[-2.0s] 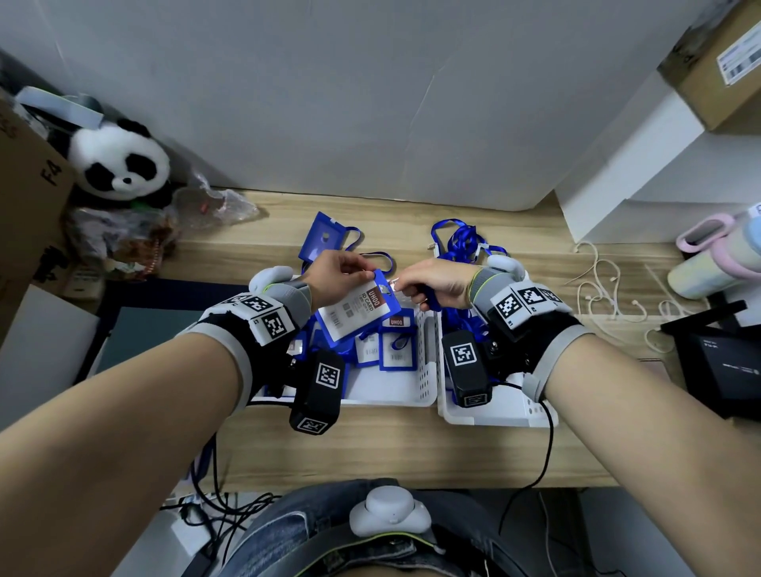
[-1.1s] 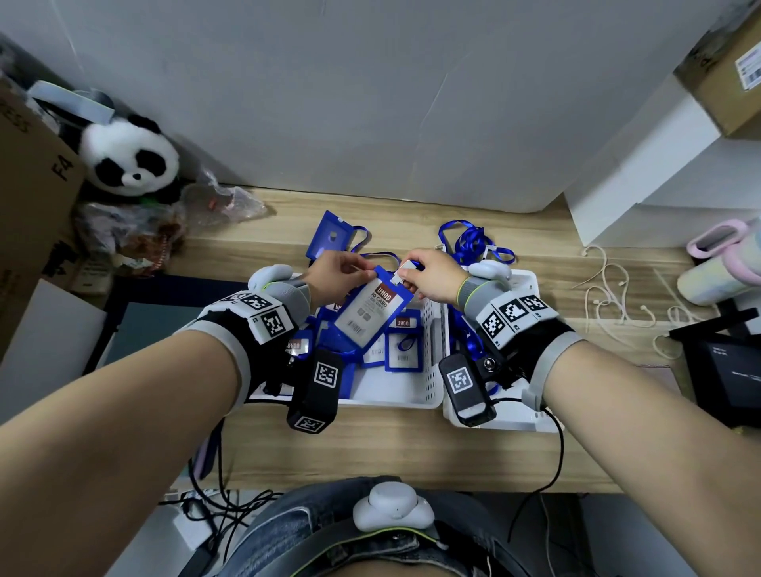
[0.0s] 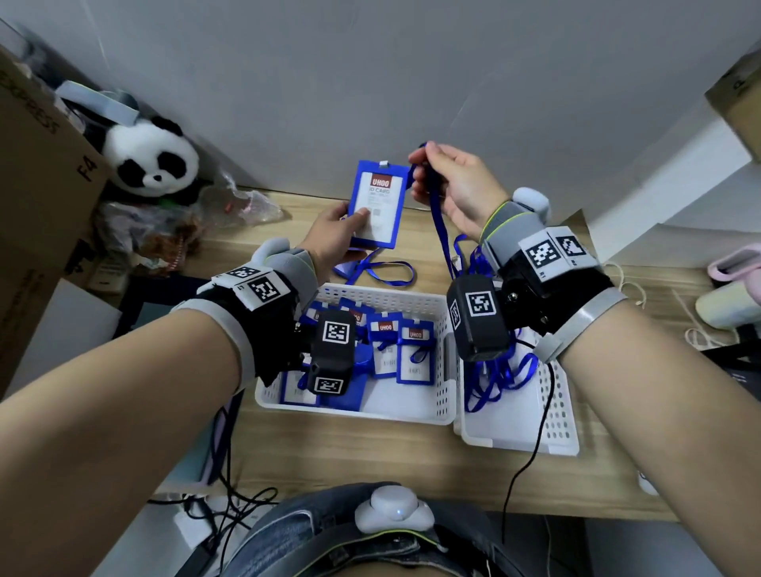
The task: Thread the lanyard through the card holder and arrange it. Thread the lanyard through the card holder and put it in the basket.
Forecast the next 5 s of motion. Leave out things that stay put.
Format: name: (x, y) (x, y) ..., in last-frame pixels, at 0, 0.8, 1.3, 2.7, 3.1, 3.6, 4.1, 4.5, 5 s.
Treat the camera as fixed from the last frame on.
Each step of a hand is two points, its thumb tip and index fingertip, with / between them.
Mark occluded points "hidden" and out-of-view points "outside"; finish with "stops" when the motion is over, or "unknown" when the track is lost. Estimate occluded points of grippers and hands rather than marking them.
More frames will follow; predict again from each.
blue card holder with printed card: (378, 205) (403, 204) (379, 176) (427, 157) (400, 169) (368, 173) (332, 231) (337, 246) (332, 252)
blue lanyard: (441, 232) (444, 273) (421, 250) (463, 245) (415, 249) (388, 243) (359, 230) (372, 235) (377, 253)
left hand: (364, 209)/(366, 207) (410, 208)/(412, 207) (388, 185)/(379, 181) (437, 164)/(436, 157) (409, 178)/(408, 174) (375, 182)/(373, 178) (328, 241)/(327, 235) (326, 242)/(324, 236) (331, 265)/(343, 264)
right hand: (427, 146)/(412, 160) (450, 233)/(444, 248) (510, 310)/(513, 316) (460, 308)/(462, 313) (463, 295)/(471, 299) (384, 215)/(381, 218) (379, 252)/(374, 252) (390, 252)/(386, 262) (361, 352)/(364, 351)

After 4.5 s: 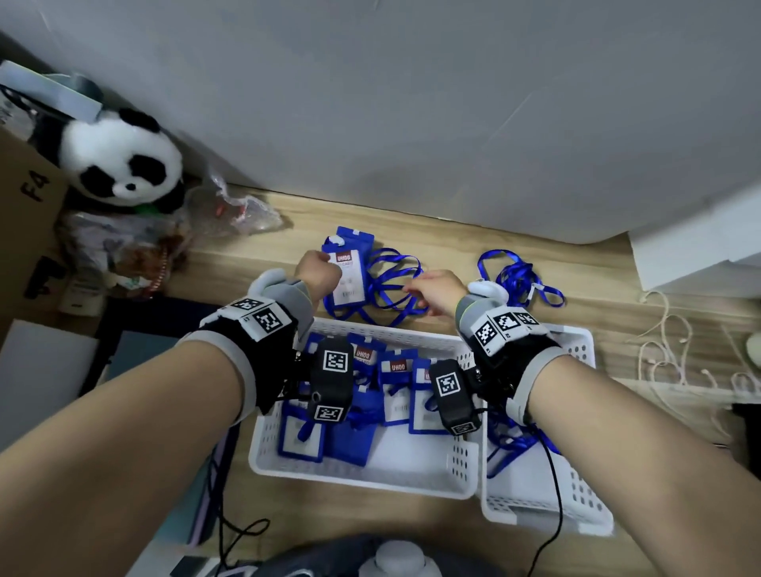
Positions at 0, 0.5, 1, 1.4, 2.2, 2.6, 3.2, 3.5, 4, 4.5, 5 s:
blue card holder with printed card: (346, 277) (340, 308) stops
blue lanyard: (392, 289) (401, 334) stops
plain blue card holder: (353, 431) (353, 431) (384, 347) (389, 335) (393, 370) (369, 326) (387, 370) (385, 369) (390, 328) (378, 359) (361, 370)
blue lanyard: (360, 412) (360, 412) (397, 328) (404, 316) (424, 373) (405, 328) (407, 375) (410, 378) (431, 387) (434, 393) (436, 398)
left hand: (333, 272)/(331, 259) (339, 307)/(354, 310) (380, 350)/(379, 358) (384, 344)/(388, 341) (387, 361)/(390, 372) (349, 317)/(352, 325) (372, 365)/(382, 371) (369, 365)/(373, 373) (361, 340)/(361, 331) (369, 361)/(367, 350) (401, 351)/(376, 364)
right hand: (408, 283)/(402, 295) (372, 402)/(374, 397) (417, 337)/(419, 327) (419, 344)/(426, 345) (420, 302)/(412, 358) (436, 347)/(435, 351) (407, 337)/(393, 343) (383, 356)/(400, 374) (447, 335)/(434, 297) (420, 324)/(422, 347) (414, 333)/(422, 349)

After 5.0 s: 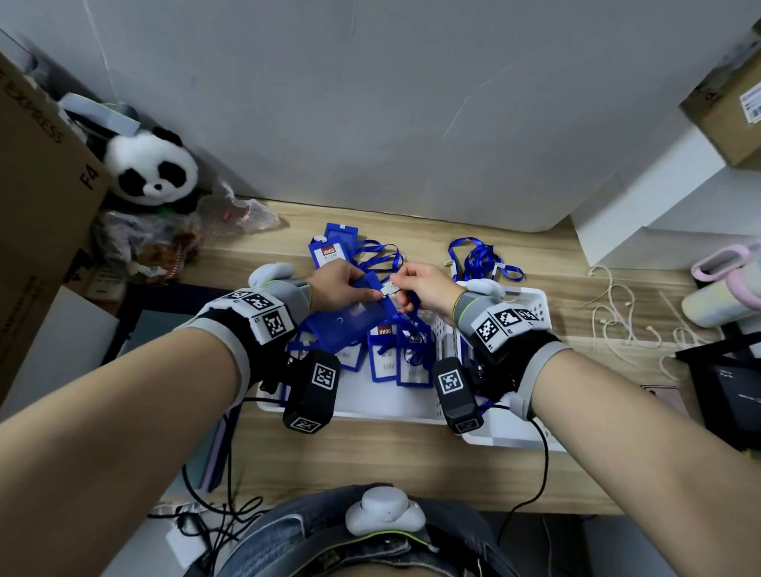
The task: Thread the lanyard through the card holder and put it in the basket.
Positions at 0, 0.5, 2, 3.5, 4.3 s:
plain blue card holder: (351, 316) (347, 316) (341, 319) (354, 321) (381, 269)
blue lanyard: (414, 335) (412, 332) (412, 335) (407, 322) (418, 301)
left hand: (382, 291)/(362, 298) (375, 295)/(357, 303) (378, 300)/(360, 305) (385, 313)/(370, 317) (397, 248)/(399, 253)
right hand: (392, 277)/(398, 284) (388, 280)/(390, 285) (382, 278)/(394, 285) (394, 255)/(390, 263) (414, 296)/(394, 281)

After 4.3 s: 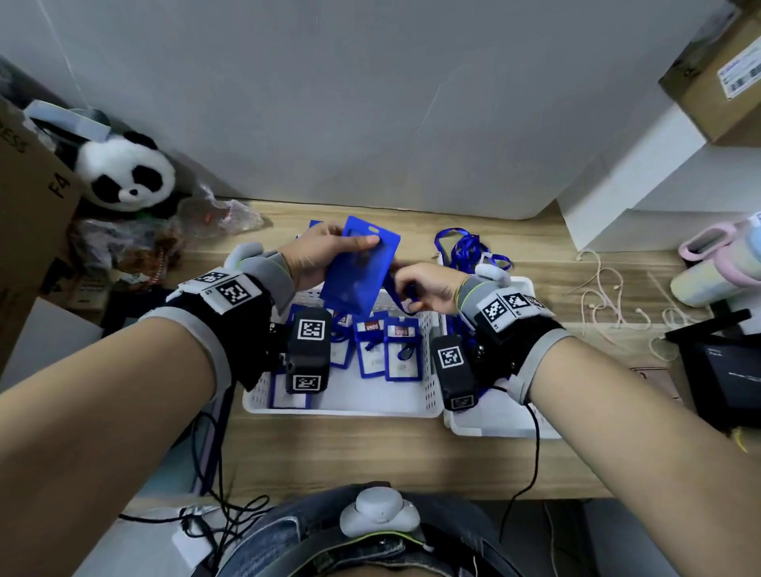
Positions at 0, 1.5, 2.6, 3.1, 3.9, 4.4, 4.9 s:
plain blue card holder: (359, 265) (420, 292) (423, 306) (406, 270) (360, 305) (357, 308) (356, 312)
blue lanyard: (402, 295) (470, 337) (470, 337) hidden hidden hidden hidden
blue lanyard with white clip: hidden hidden (494, 312) (500, 242) (457, 304) (455, 307) (458, 320)
left hand: (375, 244)/(376, 249) (436, 270)/(430, 275) (438, 285)/(436, 290) (422, 243)/(418, 251) (382, 282)/(377, 268) (380, 286)/(369, 272) (380, 285)/(364, 270)
right hand: (396, 291)/(376, 276) (466, 297)/(468, 306) (486, 280)/(483, 284) (511, 124)/(487, 134) (396, 282)/(402, 289) (390, 286)/(388, 289) (376, 287)/(390, 292)

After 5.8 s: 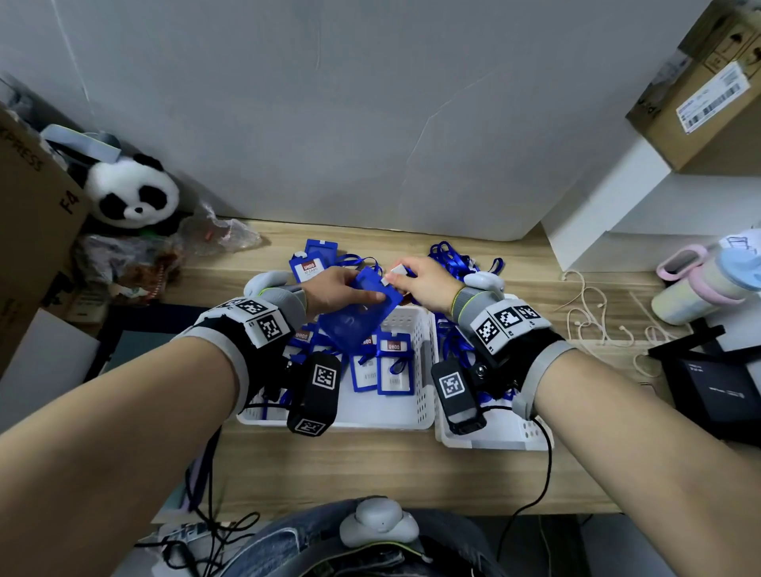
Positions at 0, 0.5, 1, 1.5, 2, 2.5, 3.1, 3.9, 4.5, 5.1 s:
plain blue card holder: (360, 310) (330, 260) (375, 219) (392, 199) (377, 187) (379, 224) (380, 263) (339, 232) (332, 202) (342, 260)
blue lanyard with white clip: (447, 327) (412, 261) (417, 222) (413, 236) (399, 250) (432, 259) (431, 265) (349, 269) (348, 246) (323, 283)
left hand: (385, 294)/(377, 292) (325, 259)/(319, 256) (369, 226)/(373, 223) (387, 211)/(399, 215) (373, 200)/(381, 202) (376, 232)/(380, 237) (378, 269)/(370, 276) (338, 238)/(338, 238) (326, 220)/(330, 206) (322, 269)/(326, 258)
right hand: (386, 273)/(387, 283) (424, 278)/(426, 284) (428, 181)/(409, 192) (410, 205)/(403, 200) (402, 297)/(412, 296) (446, 232)/(450, 244) (465, 221)/(449, 217) (465, 298)/(462, 307) (363, 257)/(356, 259) (363, 267)/(358, 275)

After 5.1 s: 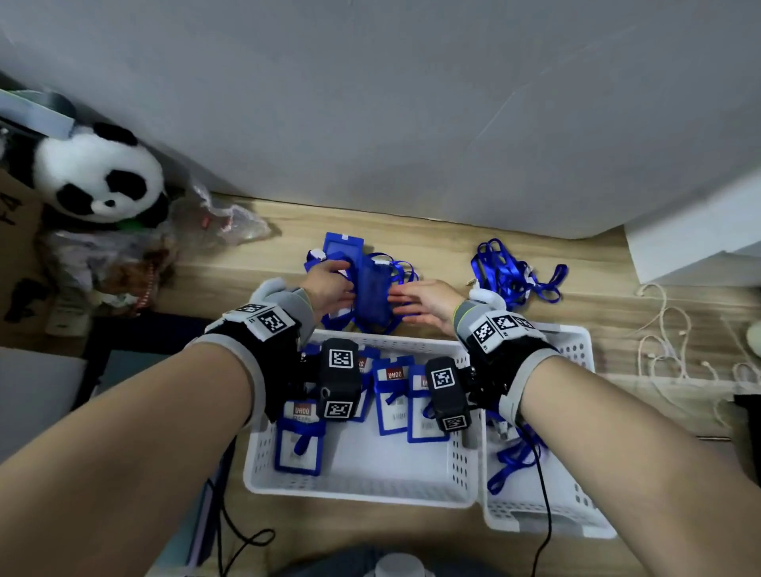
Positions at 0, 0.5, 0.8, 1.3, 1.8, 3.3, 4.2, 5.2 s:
plain blue card holder: (372, 292) (376, 328) stops
blue lanyard with white clip: (345, 303) (332, 293) stops
blue card holder with printed card: (424, 408) (424, 408) (424, 408) (421, 443) (404, 397) (371, 341) (378, 355) (362, 390)
blue lanyard: (428, 406) (428, 406) (428, 406) (424, 440) (411, 391) (407, 361) (432, 422) (435, 431)
left hand: (345, 287)/(350, 268) (340, 304)/(357, 304) (361, 352)/(378, 362) (382, 376)/(385, 377) (387, 388)/(385, 390) (358, 348)/(354, 342) (360, 354)/(368, 353) (403, 359)/(372, 366)
right hand: (396, 287)/(389, 292) (399, 348)/(397, 363) (419, 385)/(415, 368) (428, 406)/(430, 389) (423, 373)/(424, 365) (427, 334)/(421, 339) (420, 306)/(407, 327) (410, 338)/(417, 361)

